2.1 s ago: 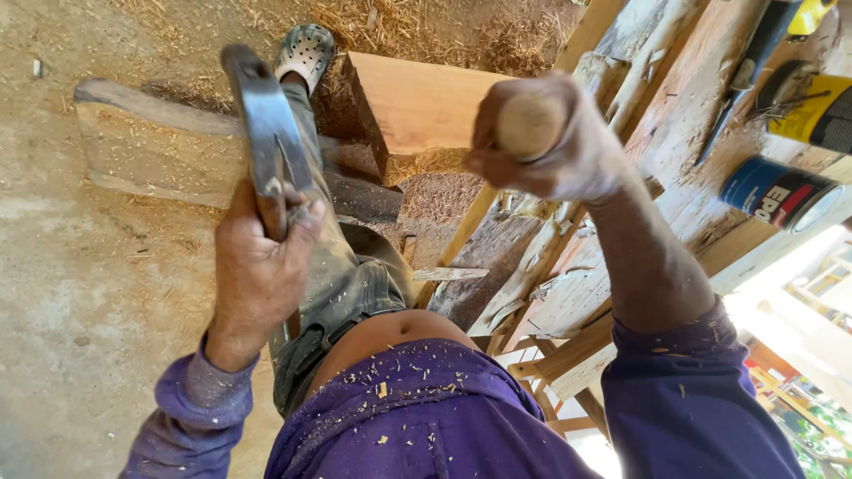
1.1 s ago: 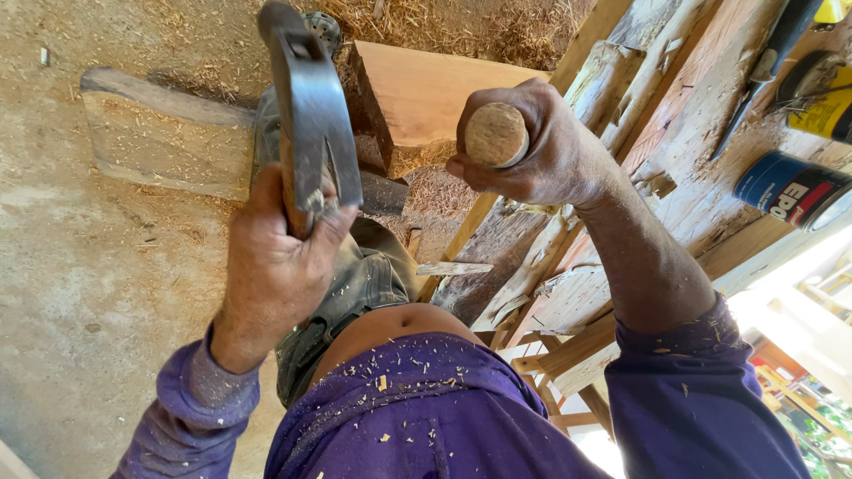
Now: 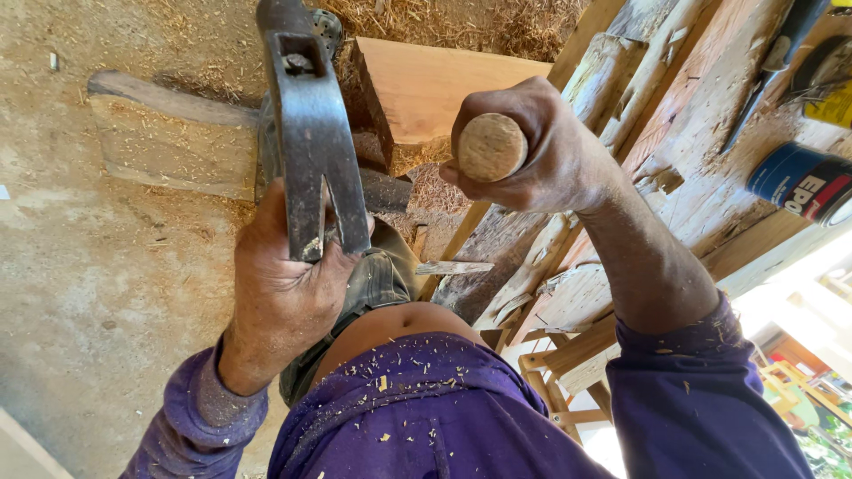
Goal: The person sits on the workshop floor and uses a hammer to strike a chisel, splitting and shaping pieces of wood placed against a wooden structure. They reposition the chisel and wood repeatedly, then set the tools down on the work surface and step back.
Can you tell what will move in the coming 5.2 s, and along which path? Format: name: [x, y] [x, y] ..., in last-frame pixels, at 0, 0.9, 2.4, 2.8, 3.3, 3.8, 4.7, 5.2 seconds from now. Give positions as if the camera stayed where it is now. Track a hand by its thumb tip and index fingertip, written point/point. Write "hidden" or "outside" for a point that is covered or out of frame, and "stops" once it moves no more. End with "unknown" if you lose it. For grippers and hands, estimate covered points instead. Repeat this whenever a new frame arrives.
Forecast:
claw hammer with wooden handle: [311, 160] [379, 160] [264, 182] [289, 203] [251, 176] [376, 150] [288, 212] [266, 233]
wide chisel with wooden handle: [494, 148] [487, 124] [476, 176] [450, 194] [461, 123] [476, 119] [544, 240] [526, 312]
left hand: [356, 225]/[347, 207] [382, 209]/[357, 199] [302, 209]/[287, 206] [324, 232]/[308, 227] [331, 192]/[319, 196] [390, 194]/[373, 171] [331, 233]/[318, 232] [305, 262]/[289, 263]
right hand: [443, 182]/[467, 167] [448, 169]/[453, 137] [433, 174]/[451, 157] [395, 192]/[431, 193] [404, 128]/[436, 98] [434, 115]/[446, 92] [512, 217]/[519, 210] [488, 302]/[505, 289]

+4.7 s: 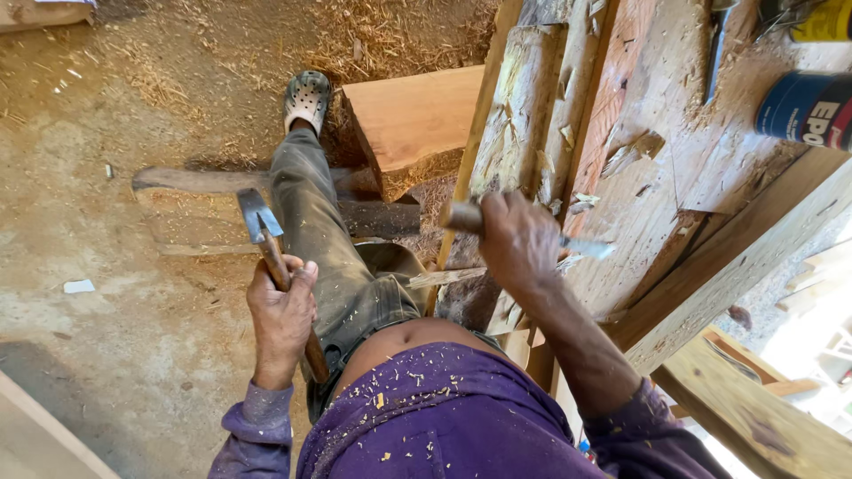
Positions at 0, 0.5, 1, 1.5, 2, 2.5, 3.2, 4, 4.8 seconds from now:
claw hammer with wooden handle: [270, 253] [255, 275] [384, 312] [429, 312] [390, 304] [256, 277] [177, 273] [280, 255] [293, 339]
wide chisel with wooden handle: [524, 232] [518, 306] [532, 377] [550, 409] [513, 359] [434, 192] [420, 155] [447, 219] [427, 235]
left hand: [312, 265]/[302, 266] [295, 294]/[282, 298] [391, 347]/[371, 336] [407, 338]/[408, 318] [398, 330]/[376, 326] [296, 284]/[278, 299] [292, 244]/[295, 267] [328, 256]/[319, 261] [356, 321]/[349, 326]
right hand: [488, 216]/[493, 208] [478, 303]/[492, 287] [494, 364]/[513, 349] [511, 394]/[526, 367] [470, 369]/[490, 356] [384, 211]/[401, 193] [371, 155]/[387, 144] [398, 245]/[409, 235] [384, 259]/[395, 246]

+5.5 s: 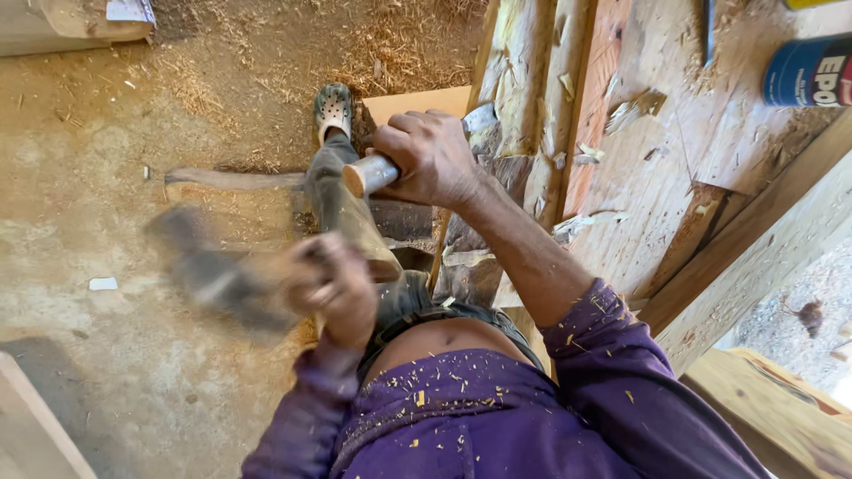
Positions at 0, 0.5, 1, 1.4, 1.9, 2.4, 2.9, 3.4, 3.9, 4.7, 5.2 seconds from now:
claw hammer with wooden handle: [260, 277] [343, 211] [292, 261] [296, 225] [303, 219] [275, 210] [269, 213] [219, 185] [338, 147] [267, 168] [306, 198]
wide chisel with wooden handle: [421, 149] [425, 142] [435, 138] [460, 163] [426, 144] [420, 128] [413, 95] [420, 92] [423, 91] [475, 172] [541, 199]
left hand: [337, 232]/[327, 234] [366, 234]/[350, 224] [350, 222]/[337, 223] [336, 231]/[325, 230] [341, 223]/[330, 223] [339, 203]/[336, 206] [330, 202]/[322, 206] [322, 162]/[321, 165] [363, 170]/[345, 160] [312, 169]/[302, 174] [347, 210]/[335, 212]
right hand: [370, 172]/[379, 147] [364, 167]/[387, 150] [383, 148]/[406, 140] [407, 181]/[430, 174] [369, 164]/[381, 156] [355, 144]/[375, 134] [359, 83]/[377, 82] [378, 118]/[386, 82] [366, 109]/[385, 81] [436, 164]/[450, 131] [499, 191]/[497, 176]

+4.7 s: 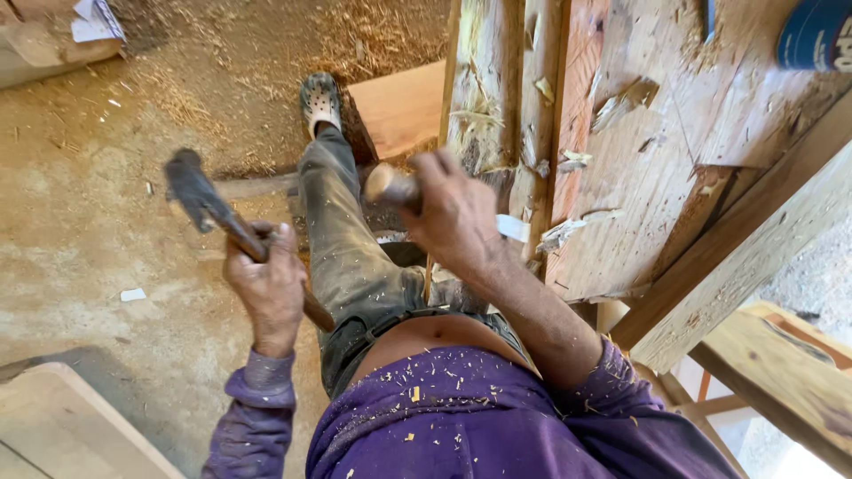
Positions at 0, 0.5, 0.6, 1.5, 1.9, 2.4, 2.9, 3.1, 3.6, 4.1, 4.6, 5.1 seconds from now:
claw hammer with wooden handle: [237, 232] [282, 249] [280, 254] [273, 293] [283, 307] [272, 301] [330, 223] [252, 284] [270, 257] [292, 304] [329, 253] [254, 310]
wide chisel with wooden handle: [447, 206] [524, 214] [527, 240] [410, 172] [415, 172] [413, 154] [409, 145] [410, 141] [413, 211] [412, 193] [407, 180] [404, 170]
left hand: [282, 225]/[274, 228] [325, 255]/[314, 256] [324, 259]/[313, 260] [325, 285]/[320, 289] [333, 275]/[328, 278] [334, 253]/[327, 263] [355, 230]/[347, 232] [297, 243]/[294, 250] [310, 249]/[298, 252] [331, 282]/[270, 267] [356, 265]/[342, 265] [310, 268]/[306, 268]
right hand: [407, 201]/[417, 168] [480, 209]/[476, 194] [475, 242]/[474, 225] [361, 206]/[365, 186] [372, 199]/[370, 184] [369, 195]/[374, 165] [356, 159]/[363, 152] [357, 165]/[365, 151] [369, 248]/[373, 229] [365, 228]/[371, 208] [365, 208]/[362, 193] [356, 206]/[363, 179]

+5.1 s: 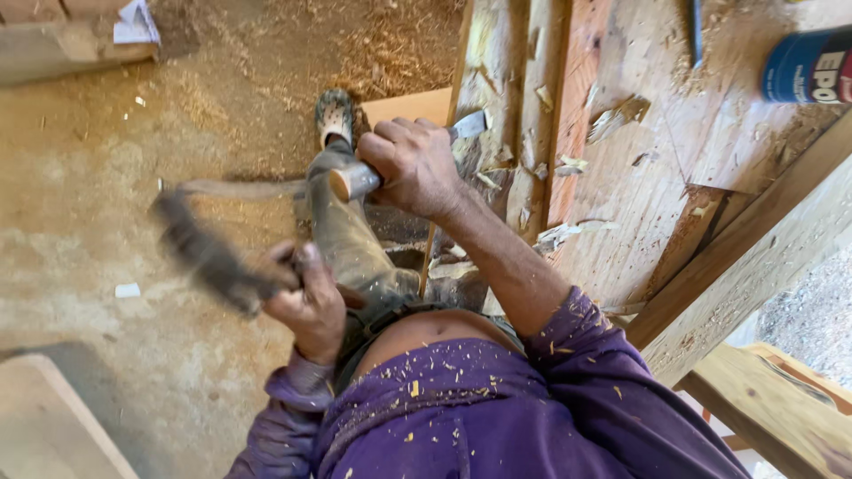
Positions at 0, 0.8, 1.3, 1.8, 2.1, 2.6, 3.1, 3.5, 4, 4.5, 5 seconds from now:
claw hammer with wooden handle: [253, 277] [338, 210] [336, 210] [299, 235] [295, 252] [290, 271] [362, 226] [284, 253] [363, 235] [306, 267] [336, 208]
wide chisel with wooden handle: [410, 152] [424, 146] [420, 144] [428, 174] [422, 198] [420, 190] [440, 175] [428, 205] [439, 186] [455, 185] [565, 108]
left hand: [312, 242]/[308, 243] [361, 245]/[345, 232] [360, 232]/[343, 220] [337, 234]/[326, 233] [325, 257]/[309, 267] [348, 261]/[333, 257] [376, 251]/[358, 243] [325, 254]/[310, 251] [373, 261]/[357, 248] [348, 250]/[326, 243] [362, 232]/[343, 231]
right hand: [362, 183]/[371, 155] [363, 175]/[381, 151] [364, 183]/[377, 149] [365, 197]/[381, 187] [360, 235]/[377, 218] [371, 214]/[384, 201] [385, 200]/[400, 182] [380, 243]/[393, 225] [387, 215]/[394, 194] [416, 218]/[418, 201] [520, 108]/[543, 80]

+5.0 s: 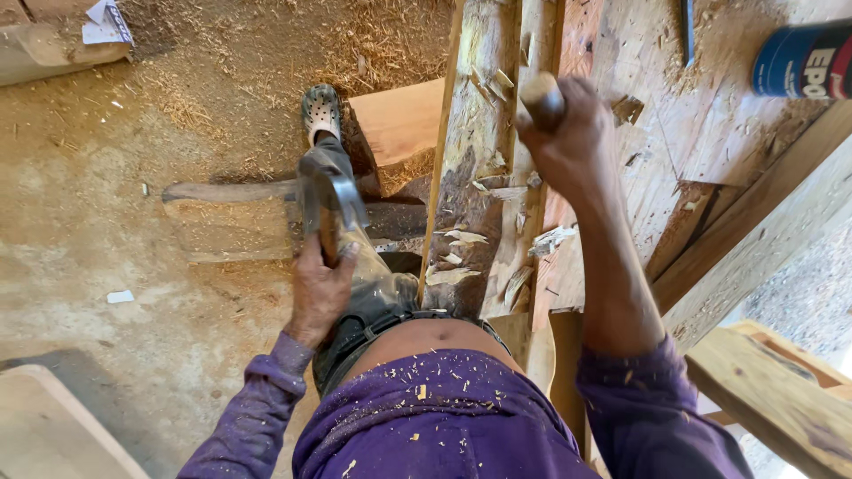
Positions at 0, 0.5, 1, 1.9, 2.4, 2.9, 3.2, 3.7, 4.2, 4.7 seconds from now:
claw hammer with wooden handle: [330, 224] [344, 202] [427, 228] [440, 238] [438, 244] [448, 246] [467, 261] [461, 269] [457, 264] [447, 267]
wide chisel with wooden handle: [559, 120] [541, 159] [530, 104] [624, 286] [569, 204] [602, 267] [599, 269] [592, 267] [591, 265] [517, 254]
left hand: [358, 247]/[338, 245] [357, 220]/[339, 208] [392, 227]/[397, 218] [404, 258]/[408, 245] [401, 258]/[408, 244] [418, 269]/[415, 259] [451, 277]/[441, 273] [442, 292]/[435, 286] [437, 287]/[431, 280] [431, 284]/[429, 286]
right hand: [514, 120]/[537, 91] [503, 167]/[516, 158] [498, 87]/[496, 84] [569, 260]/[570, 252] [513, 194]/[516, 172] [545, 250]/[559, 228] [543, 255]/[566, 225] [533, 253]/[556, 222] [528, 258]/[545, 223] [483, 281]/[483, 275]

